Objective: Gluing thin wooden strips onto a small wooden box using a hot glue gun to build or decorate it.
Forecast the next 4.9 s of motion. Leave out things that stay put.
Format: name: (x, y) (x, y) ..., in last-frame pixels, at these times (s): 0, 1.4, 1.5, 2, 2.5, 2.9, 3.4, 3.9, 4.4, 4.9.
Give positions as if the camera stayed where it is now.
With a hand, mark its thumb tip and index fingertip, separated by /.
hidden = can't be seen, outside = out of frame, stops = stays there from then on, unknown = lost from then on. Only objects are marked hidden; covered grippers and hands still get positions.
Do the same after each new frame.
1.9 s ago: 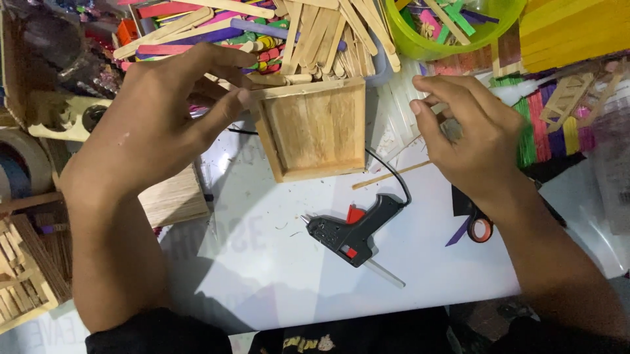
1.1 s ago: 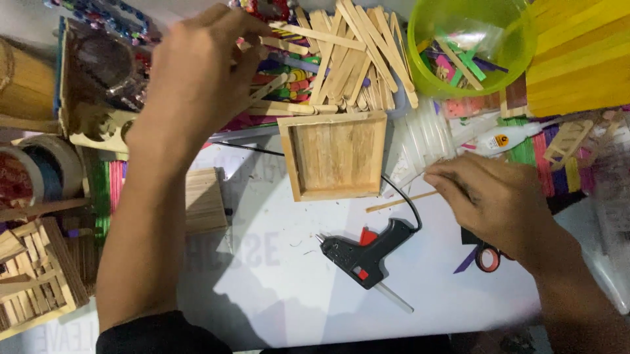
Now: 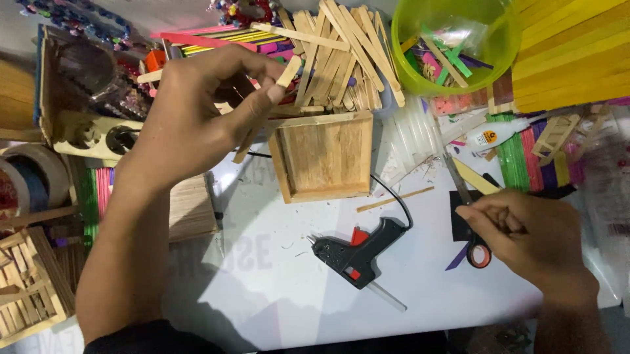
plain wooden craft stick: (268, 106) (288, 87) (298, 96) (329, 133) (372, 130) (396, 142) (399, 148) (401, 148) (409, 134) (408, 135)
black and orange scissors: (467, 205) (467, 205) (467, 205) (529, 213) (457, 152) (457, 158) (450, 164) (450, 162) (464, 156) (469, 162)
left hand: (283, 88)/(281, 90) (284, 99)/(295, 62) (292, 108)/(304, 76) (327, 143)/(348, 117) (375, 139)/(399, 115) (393, 150)/(414, 134) (390, 156)/(417, 135) (391, 158)/(417, 137) (406, 143)/(425, 135) (401, 144)/(423, 132)
right hand: (465, 212)/(476, 215) (481, 253)/(488, 218) (483, 249)/(491, 218) (513, 257)/(522, 206) (426, 211)/(451, 123) (417, 230)/(442, 147) (419, 238)/(435, 154) (418, 232)/(436, 148) (420, 219)/(440, 137) (420, 221)/(440, 139)

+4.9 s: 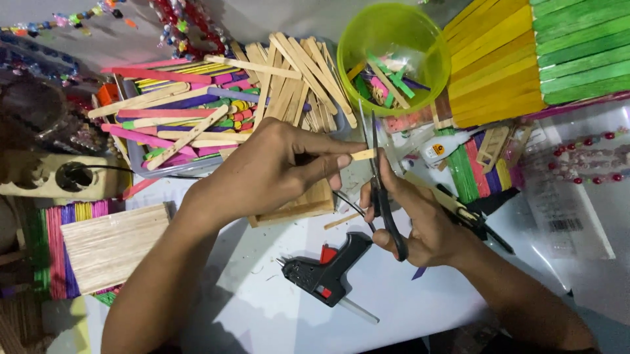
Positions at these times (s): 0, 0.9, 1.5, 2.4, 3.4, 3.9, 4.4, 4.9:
plain wooden craft stick: (350, 156) (352, 160) (354, 163) (355, 161) (333, 124) (326, 201) (378, 203) (362, 181)
black and orange scissors: (380, 187) (380, 186) (382, 188) (385, 182) (419, 123) (396, 168) (409, 166) (393, 203)
left hand: (344, 165)/(365, 153) (348, 166)/(367, 155) (351, 170)/(368, 159) (349, 166)/(375, 153) (336, 135)/(342, 122) (315, 203)/(299, 196) (375, 208)/(375, 211) (365, 191)/(380, 171)
right hand: (374, 235)/(383, 157) (370, 232)/(383, 157) (373, 232)/(384, 153) (370, 225)/(386, 152) (393, 176)/(408, 115) (368, 221)/(377, 172) (381, 214)/(393, 164) (371, 262)/(395, 177)

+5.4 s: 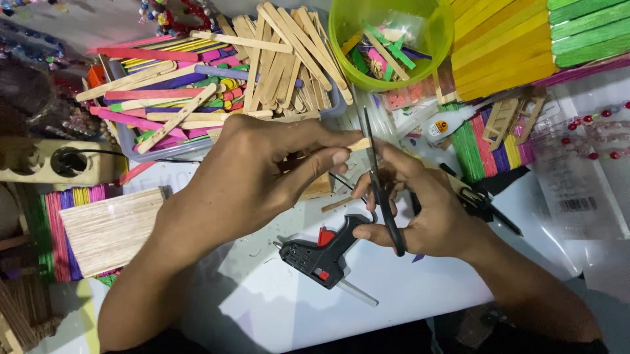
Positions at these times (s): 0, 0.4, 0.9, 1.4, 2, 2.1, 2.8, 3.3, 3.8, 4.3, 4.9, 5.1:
plain wooden craft stick: (346, 148) (351, 152) (352, 153) (353, 154) (353, 158) (354, 157) (347, 159) (292, 154) (281, 170) (278, 189) (390, 142) (390, 145)
black and orange scissors: (377, 177) (378, 177) (378, 178) (381, 182) (380, 182) (380, 182) (420, 129) (422, 138) (427, 175) (419, 166) (434, 203) (434, 203)
left hand: (347, 161)/(359, 138) (349, 163)/(360, 140) (348, 166)/(361, 139) (349, 166)/(366, 139) (349, 167)/(366, 141) (349, 167)/(366, 141) (349, 172)/(363, 146) (313, 160)/(331, 130) (279, 155)/(276, 125) (256, 155)/(233, 145) (310, 151)/(294, 106) (290, 125)/(290, 114)
right hand: (358, 235)/(378, 142) (361, 238)/(385, 140) (362, 240)/(385, 146) (360, 242)/(384, 149) (356, 238)/(383, 151) (356, 237)/(383, 152) (389, 153)/(426, 85) (391, 167)/(421, 81) (436, 207)/(454, 191) (424, 188)/(431, 172) (392, 153)/(385, 146) (392, 154)/(387, 145)

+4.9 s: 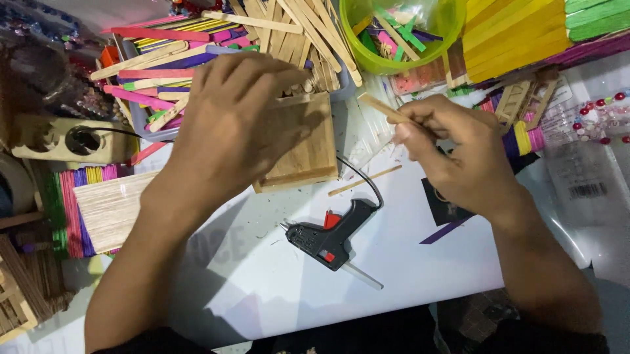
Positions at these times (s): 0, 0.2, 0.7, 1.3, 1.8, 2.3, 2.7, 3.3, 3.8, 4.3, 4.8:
small wooden box: (300, 148) (303, 143) (321, 162) (326, 146) (327, 140) (329, 143) (326, 151) (327, 170) (320, 169) (313, 171) (314, 174)
plain wooden craft stick: (400, 117) (399, 121) (422, 131) (419, 131) (408, 130) (408, 127) (412, 125) (418, 136) (417, 128) (424, 137) (422, 141)
left hand: (319, 125)/(304, 78) (299, 100)/(300, 88) (304, 110)/(318, 95) (330, 101)/(326, 104) (316, 99)/(333, 104) (324, 104)/(343, 108) (331, 104)/(345, 109) (330, 121)/(344, 122) (326, 120)/(334, 117) (318, 121)/(330, 120) (338, 126)/(325, 137)
right hand: (401, 129)/(394, 122) (401, 130)/(395, 122) (425, 139)/(423, 119) (417, 136)/(415, 127) (402, 129)/(402, 125) (403, 125)/(406, 121) (400, 124)/(401, 120) (401, 139)/(408, 135) (425, 137)/(430, 129) (443, 136)/(434, 128) (434, 137)/(428, 128)

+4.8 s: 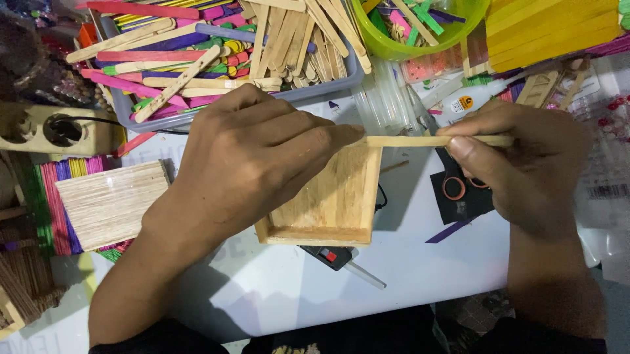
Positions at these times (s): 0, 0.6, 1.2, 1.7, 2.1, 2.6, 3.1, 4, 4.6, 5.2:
small wooden box: (323, 194) (317, 199) (322, 205) (322, 204) (324, 205) (324, 201) (319, 200) (313, 234) (317, 239) (315, 241)
plain wooden craft stick: (440, 142) (433, 151) (384, 154) (383, 156) (381, 159) (380, 155) (379, 152) (368, 162) stops
left hand: (347, 127)/(332, 139) (348, 130)/(337, 143) (345, 134)/(341, 150) (340, 135)/(359, 147) (347, 141)/(361, 147) (338, 138)/(357, 144) (338, 133)/(352, 141) (334, 169)/(353, 153) (332, 170)/(352, 151) (326, 176)/(353, 153)
right hand: (454, 137)/(447, 127) (435, 145)/(426, 138) (393, 168)/(384, 155) (393, 165)/(385, 145) (391, 174)/(382, 151) (390, 167)/(379, 146) (385, 161)/(379, 142) (385, 168)/(371, 161) (387, 163)/(370, 162) (381, 166)/(375, 163)

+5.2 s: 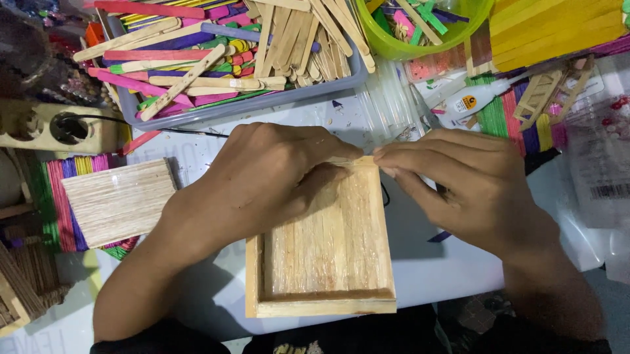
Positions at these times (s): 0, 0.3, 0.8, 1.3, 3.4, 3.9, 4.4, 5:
small wooden box: (319, 238) (322, 237) (320, 237) (317, 236) (313, 252) (275, 239) (267, 216) (281, 216)
plain wooden craft stick: (370, 160) (372, 162) (372, 162) (372, 163) (400, 160) (393, 109) (354, 85) (353, 101)
black hot glue gun: hidden hidden hidden hidden hidden (369, 198) (366, 184) (448, 177)
left hand: (331, 173)/(357, 150) (339, 170)/(354, 151) (347, 170)/(350, 153) (348, 162)/(353, 153) (344, 177)/(350, 168) (310, 149)/(306, 141) (283, 126)/(282, 119) (288, 133)/(287, 126)
right hand: (386, 164)/(379, 160) (384, 170)/(386, 162) (378, 168)/(384, 164) (379, 169)/(388, 171) (400, 170)/(409, 157) (376, 221)/(354, 209) (349, 222)/(339, 208) (422, 181)/(417, 170)

